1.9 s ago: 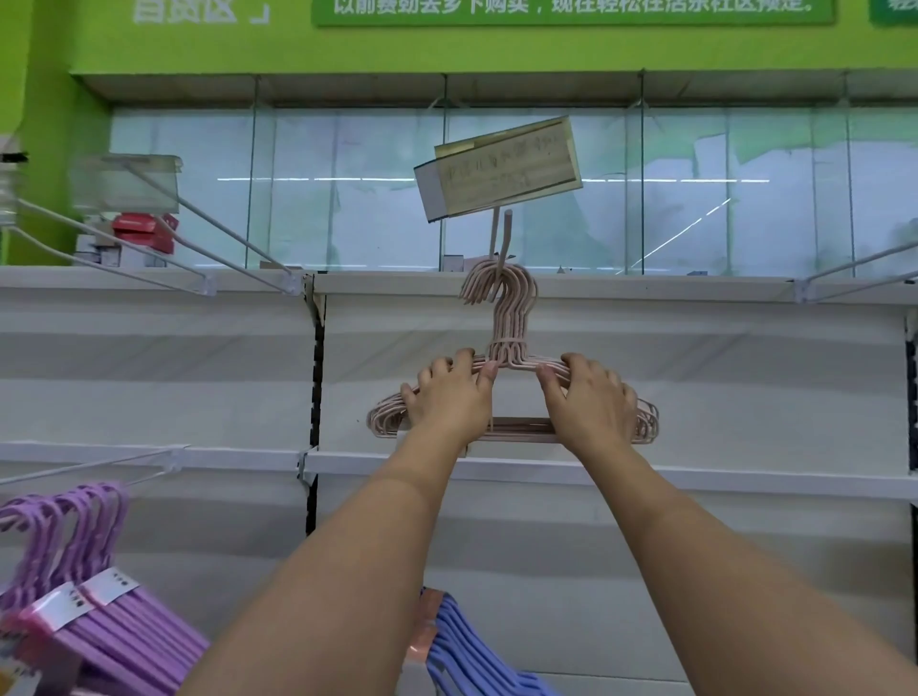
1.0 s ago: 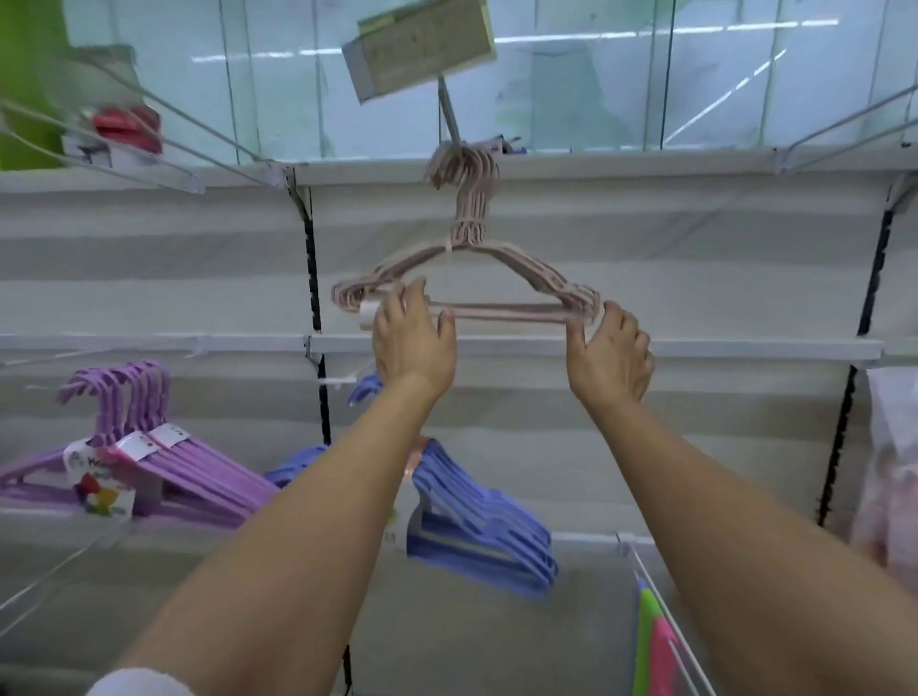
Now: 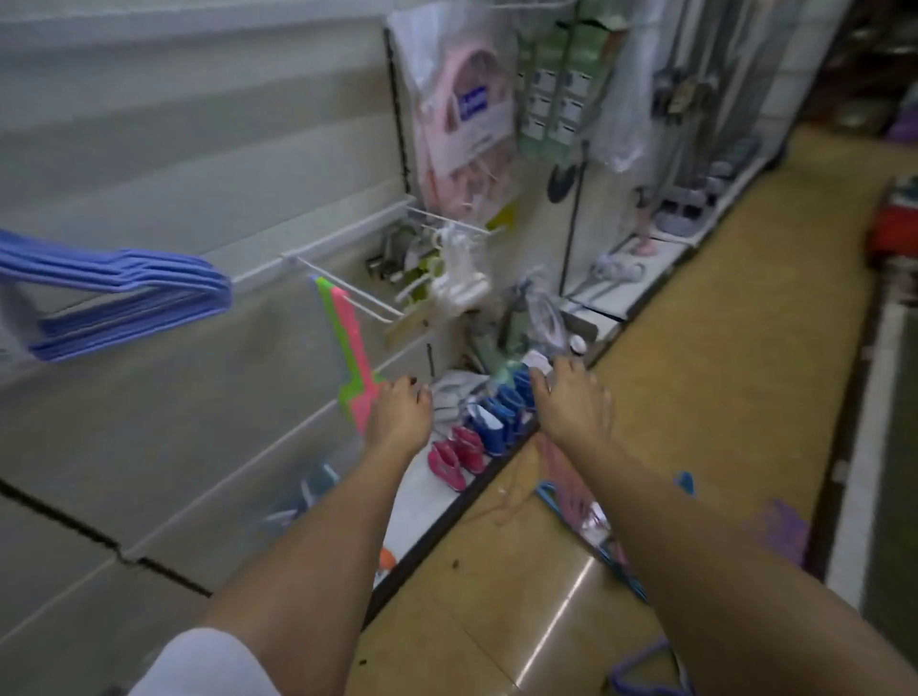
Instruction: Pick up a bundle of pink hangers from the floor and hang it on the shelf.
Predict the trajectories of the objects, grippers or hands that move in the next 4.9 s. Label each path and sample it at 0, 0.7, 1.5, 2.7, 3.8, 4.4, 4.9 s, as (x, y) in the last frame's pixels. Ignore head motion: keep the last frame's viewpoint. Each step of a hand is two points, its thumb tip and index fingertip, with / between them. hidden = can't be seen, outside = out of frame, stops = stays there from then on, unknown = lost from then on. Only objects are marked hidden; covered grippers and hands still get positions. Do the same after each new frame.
thick bundle of long pink hangers: (782, 534) (782, 534) (782, 534) (764, 605) (803, 594) (835, 466) (729, 336)
left hand: (422, 386)/(414, 386) (665, 487)/(647, 481) (712, 577)/(702, 570) (732, 618)/(722, 611) (807, 614)/(811, 596) (742, 475)/(730, 451) (655, 358)/(652, 330)
right hand: (536, 368)/(552, 370) (803, 535)/(811, 552) (786, 625)/(797, 637) (728, 631)/(735, 631) (798, 621)/(796, 630) (801, 530)/(806, 541) (729, 382)/(744, 386)

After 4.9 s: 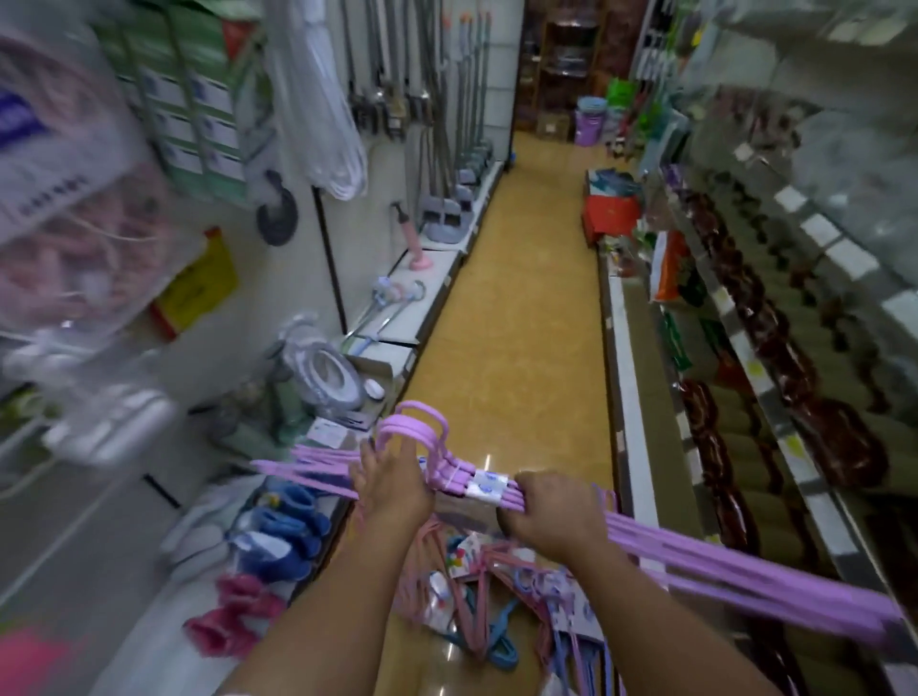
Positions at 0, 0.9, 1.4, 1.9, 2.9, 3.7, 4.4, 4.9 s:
thick bundle of long pink hangers: (470, 495) outside hidden hidden hidden hidden hidden hidden
left hand: (417, 475)/(409, 431) outside unknown
right hand: (503, 500)/(521, 493) (263, 569)/(251, 559) outside unknown

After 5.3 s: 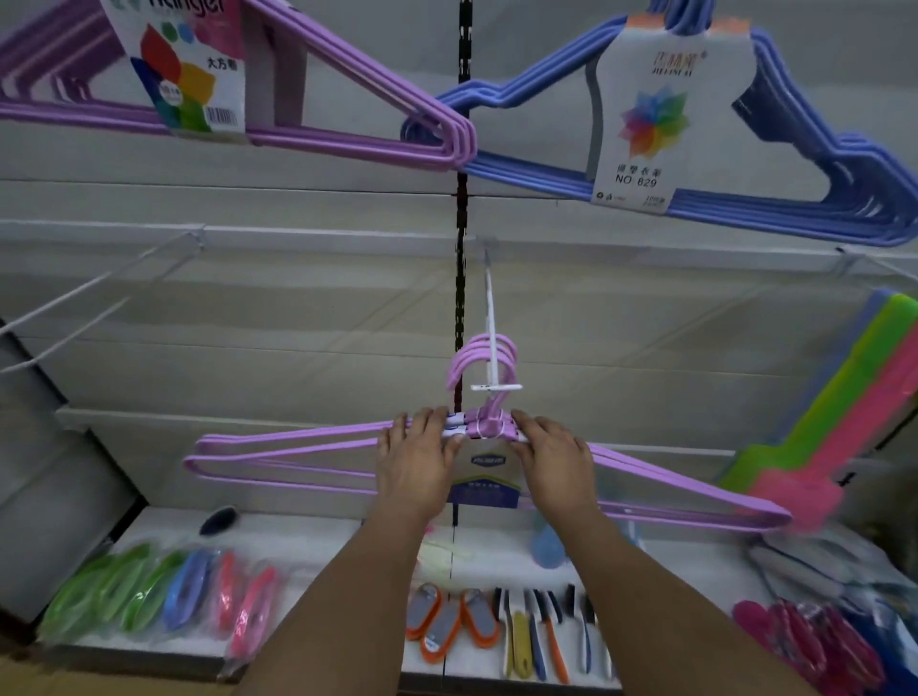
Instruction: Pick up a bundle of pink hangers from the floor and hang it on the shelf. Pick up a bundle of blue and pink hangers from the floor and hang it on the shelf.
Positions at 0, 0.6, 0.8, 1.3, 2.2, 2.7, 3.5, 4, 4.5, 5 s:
thick bundle of long pink hangers: (488, 456) (488, 404) (485, 398) (483, 411) (601, 444) stops
left hand: (455, 430)/(444, 405) (459, 374)/(452, 349) (461, 369)/(452, 345) (455, 380)/(442, 359) (717, 512)/(691, 485) outside unknown
right hand: (515, 434)/(514, 405) (520, 371)/(511, 353) (515, 365)/(509, 349) (523, 384)/(525, 349) (872, 616)/(910, 581) unknown

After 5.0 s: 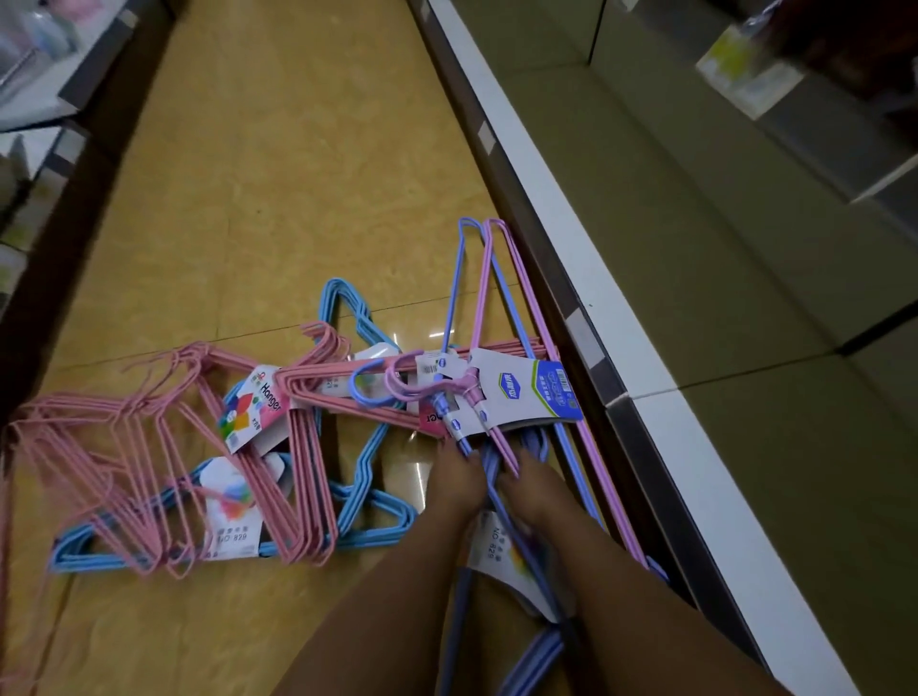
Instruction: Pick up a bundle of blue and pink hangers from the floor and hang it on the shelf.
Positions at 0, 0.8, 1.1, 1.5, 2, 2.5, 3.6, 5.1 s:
thin bundle of long pink hangers: (505, 390) (562, 341) (573, 296) (428, 49) hidden hidden hidden hidden
bundle of long blue hangers: (462, 405) (543, 344) (549, 301) (369, 65) hidden hidden hidden hidden
left hand: (471, 451)/(467, 451) (545, 377)/(566, 367) (573, 316)/(584, 305) outside unknown
right hand: (498, 475)/(504, 461) (551, 373)/(561, 386) (575, 326)/(591, 350) outside/(517, 40) unknown

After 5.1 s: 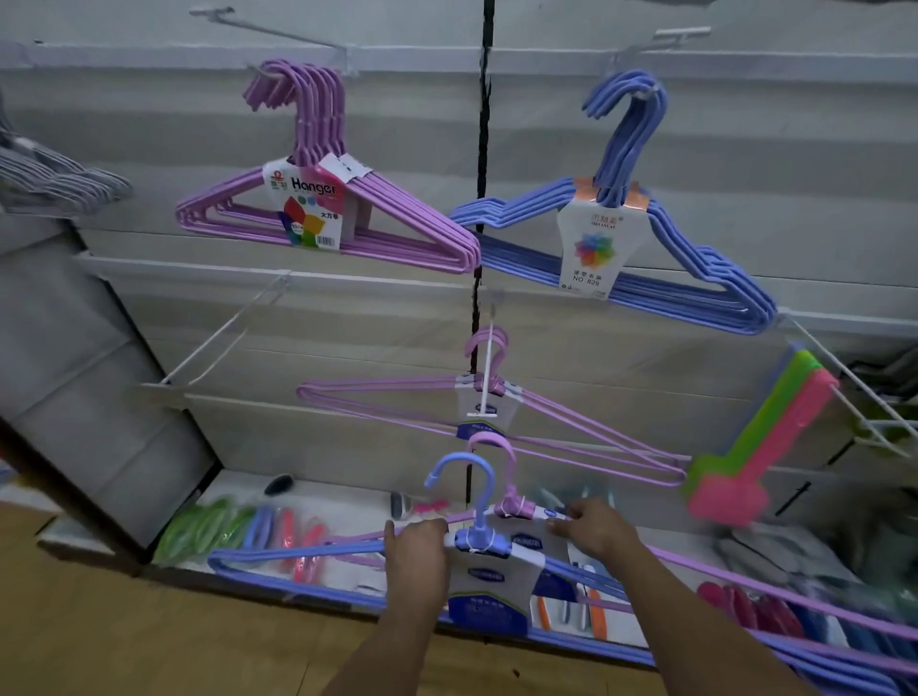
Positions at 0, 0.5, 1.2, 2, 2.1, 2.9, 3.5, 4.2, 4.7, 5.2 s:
thin bundle of long pink hangers: (525, 534) (509, 507) (508, 488) (510, 457) (497, 458) stops
bundle of long blue hangers: (491, 578) (501, 556) (507, 533) (487, 526) (482, 532) (282, 506) (239, 499) (234, 459) (229, 454) (251, 442)
left hand: (422, 541)/(438, 535) (439, 516)/(453, 520) (456, 494)/(471, 482) (434, 495)/(449, 490) (431, 502)/(445, 503) (239, 480)/(236, 444) (194, 479)/(207, 446) (202, 428)/(215, 417) (198, 425)/(211, 414) (215, 421)/(224, 419)
right hand: (546, 522)/(564, 533) (532, 499)/(552, 509) (537, 481)/(560, 488) (537, 439)/(542, 441) (512, 464)/(517, 477) (288, 476)/(288, 468) (246, 464)/(249, 467) (237, 430)/(243, 427) (240, 429)/(244, 427) (257, 421)/(265, 421)

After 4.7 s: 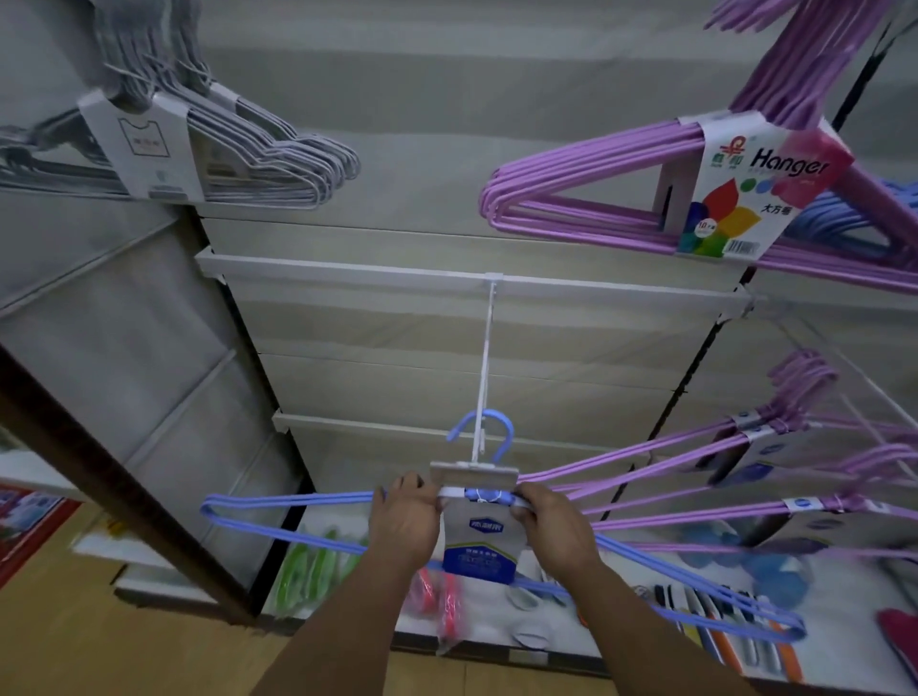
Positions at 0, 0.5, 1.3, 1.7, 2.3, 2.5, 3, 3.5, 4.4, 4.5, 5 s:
thin bundle of long pink hangers: (825, 521) (825, 521) (825, 521) (825, 521) (825, 521) (800, 513) (766, 521) (747, 465) (728, 421) (727, 421) (723, 431)
bundle of long blue hangers: (483, 528) (487, 504) (483, 429) (485, 427) stops
left hand: (440, 491)/(438, 469) (442, 479)/(438, 471) (449, 398)/(448, 393) (451, 407)/(449, 378) (643, 483)/(638, 468) (732, 478)/(720, 461) (788, 494)/(778, 469) (768, 446)/(752, 423) (743, 415)/(732, 382) (741, 415)/(732, 380) (743, 415)/(726, 385)
right hand: (517, 500)/(510, 494) (513, 482)/(511, 477) (507, 405)/(509, 408) (518, 409)/(517, 388) (789, 545)/(770, 545) (897, 576)/(890, 564) (863, 518)/(853, 513) (849, 459)/(838, 447) (803, 412)/(789, 390) (803, 410)/(790, 388) (800, 425)/(795, 401)

